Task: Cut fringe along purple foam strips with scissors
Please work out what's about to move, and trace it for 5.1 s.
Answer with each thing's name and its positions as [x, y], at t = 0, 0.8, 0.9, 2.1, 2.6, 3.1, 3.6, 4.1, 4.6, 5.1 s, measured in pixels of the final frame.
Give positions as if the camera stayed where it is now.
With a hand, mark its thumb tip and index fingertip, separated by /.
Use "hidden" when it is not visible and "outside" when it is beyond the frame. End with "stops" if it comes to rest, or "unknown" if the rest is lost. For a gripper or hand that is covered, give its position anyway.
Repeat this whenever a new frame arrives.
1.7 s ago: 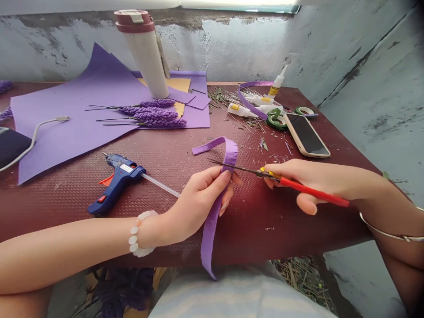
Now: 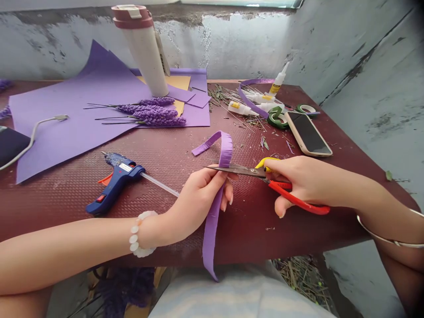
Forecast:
purple foam strip: [224, 167] [225, 165] [225, 165] [233, 171] [232, 171] [232, 171] [227, 165] [225, 163] [227, 166] [228, 166]
red and yellow scissors: [269, 177] [270, 177] [270, 177] [280, 182] [277, 181] [277, 180] [277, 177] [271, 176] stops
left hand: [242, 165]/[229, 193] [248, 164]/[225, 193] [250, 163]/[224, 193] [261, 170]/[243, 193] [254, 171]/[243, 192] [252, 170]/[242, 191] [251, 163]/[236, 186] [239, 164]/[231, 184] [246, 168]/[233, 187] [252, 165]/[234, 188]
right hand: [260, 217]/[269, 184] [252, 200]/[276, 182] [252, 200]/[276, 183] [282, 221]/[295, 191] [276, 207]/[290, 196] [274, 207]/[290, 195] [279, 210]/[287, 188] [274, 215]/[270, 182] [263, 216]/[268, 182] [256, 210]/[275, 181]

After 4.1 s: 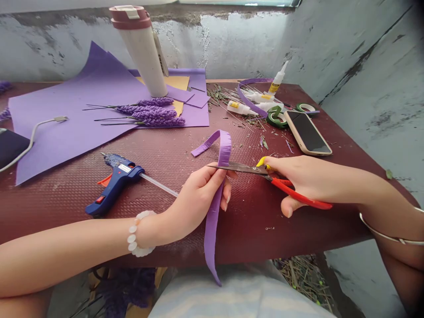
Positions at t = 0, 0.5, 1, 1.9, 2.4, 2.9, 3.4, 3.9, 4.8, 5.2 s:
purple foam strip: [223, 163] [225, 165] [226, 166] [229, 169] [231, 170] [230, 170] [227, 168] [218, 163] [225, 164] [226, 163]
red and yellow scissors: [270, 175] [267, 176] [268, 176] [277, 179] [277, 181] [276, 181] [272, 178] [265, 171] [266, 175] [266, 175]
left hand: [238, 164]/[229, 184] [244, 167]/[232, 186] [250, 165]/[233, 187] [250, 166]/[239, 190] [259, 165]/[240, 191] [251, 167]/[240, 189] [250, 167]/[237, 184] [235, 161]/[226, 179] [245, 166]/[227, 188] [248, 164]/[225, 189]
right hand: [273, 215]/[269, 181] [262, 216]/[267, 181] [255, 209]/[274, 181] [283, 210]/[285, 194] [279, 212]/[289, 193] [271, 205]/[288, 196] [270, 216]/[277, 187] [259, 209]/[262, 177] [254, 215]/[270, 180] [249, 196]/[265, 181]

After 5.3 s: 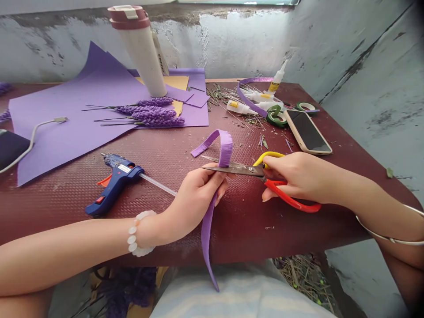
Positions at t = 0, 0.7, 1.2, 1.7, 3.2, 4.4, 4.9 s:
red and yellow scissors: [265, 175] [269, 177] [273, 181] [274, 181] [266, 173] [269, 169] [269, 168]
left hand: [242, 165]/[221, 191] [243, 164]/[231, 186] [253, 168]/[236, 189] [249, 168]/[237, 188] [227, 163]/[222, 182] [235, 164]/[232, 173] [242, 168]/[236, 179]
right hand: [248, 194]/[266, 180] [262, 197]/[277, 192] [273, 215]/[283, 190] [270, 203]/[284, 196] [265, 213]/[263, 178] [264, 199]/[279, 178] [264, 197]/[278, 178]

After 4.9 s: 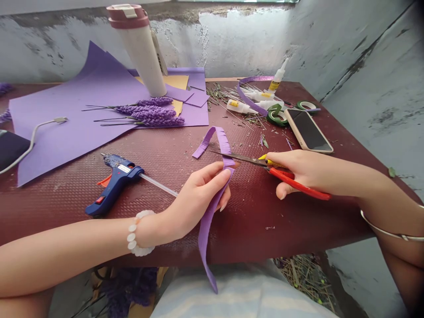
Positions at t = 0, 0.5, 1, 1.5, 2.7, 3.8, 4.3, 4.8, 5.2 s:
purple foam strip: [229, 164] [230, 168] [216, 161] [214, 161] [220, 164] [226, 166] [227, 165] [229, 166] [230, 166]
red and yellow scissors: [270, 168] [270, 168] [273, 171] [270, 171] [276, 174] [266, 174] [266, 175] [269, 177] [271, 178]
left hand: [243, 167]/[236, 178] [245, 168]/[243, 183] [235, 161]/[225, 173] [227, 159]/[221, 176] [237, 167]/[224, 182] [238, 171]/[229, 182] [239, 172]/[226, 186] [242, 173]/[229, 190] [255, 169]/[230, 195]
right hand: [265, 196]/[279, 177] [264, 197]/[276, 178] [271, 211]/[278, 179] [267, 208]/[264, 176] [273, 206]/[278, 183] [260, 213]/[260, 178] [254, 208]/[256, 177] [271, 185]/[273, 183] [269, 187]/[276, 183]

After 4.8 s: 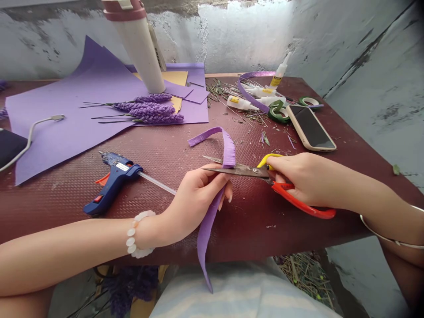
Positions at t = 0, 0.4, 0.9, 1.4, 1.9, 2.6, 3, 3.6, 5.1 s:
purple foam strip: [229, 164] [230, 165] [230, 168] [227, 166] [228, 165] [226, 163] [219, 159] [223, 161] [229, 165]
red and yellow scissors: [270, 176] [273, 176] [279, 181] [279, 180] [277, 179] [274, 176] [267, 172] [267, 174] [279, 178]
left hand: [243, 171]/[228, 189] [256, 167]/[229, 194] [256, 166]/[228, 198] [257, 164]/[240, 189] [258, 165]/[236, 190] [253, 163]/[224, 188] [238, 159]/[225, 178] [249, 162]/[230, 187] [252, 165]/[236, 187]
right hand: [273, 184]/[274, 182] [270, 186]/[278, 181] [271, 207]/[292, 194] [271, 221]/[290, 190] [273, 216]/[290, 188] [273, 213]/[280, 185] [263, 211]/[268, 178] [250, 210]/[272, 179] [275, 210]/[290, 191]

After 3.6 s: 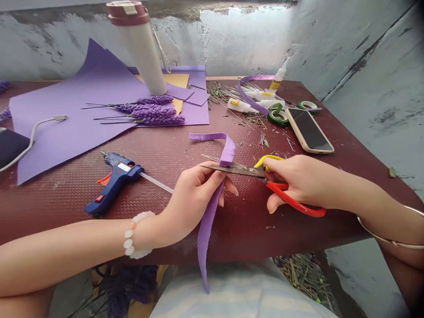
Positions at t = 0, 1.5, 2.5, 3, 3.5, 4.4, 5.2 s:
red and yellow scissors: [266, 176] [278, 180] [274, 177] [268, 173] [268, 174] [274, 178] [277, 180]
left hand: [249, 163]/[230, 187] [252, 166]/[237, 188] [251, 165]/[238, 185] [239, 161]/[222, 184] [240, 164]/[223, 187] [238, 162]/[231, 184] [253, 164]/[227, 196]
right hand: [250, 210]/[271, 180] [274, 210]/[288, 192] [269, 206]/[284, 192] [258, 214]/[265, 176] [252, 203]/[269, 179] [271, 207]/[283, 190] [267, 199]/[285, 196]

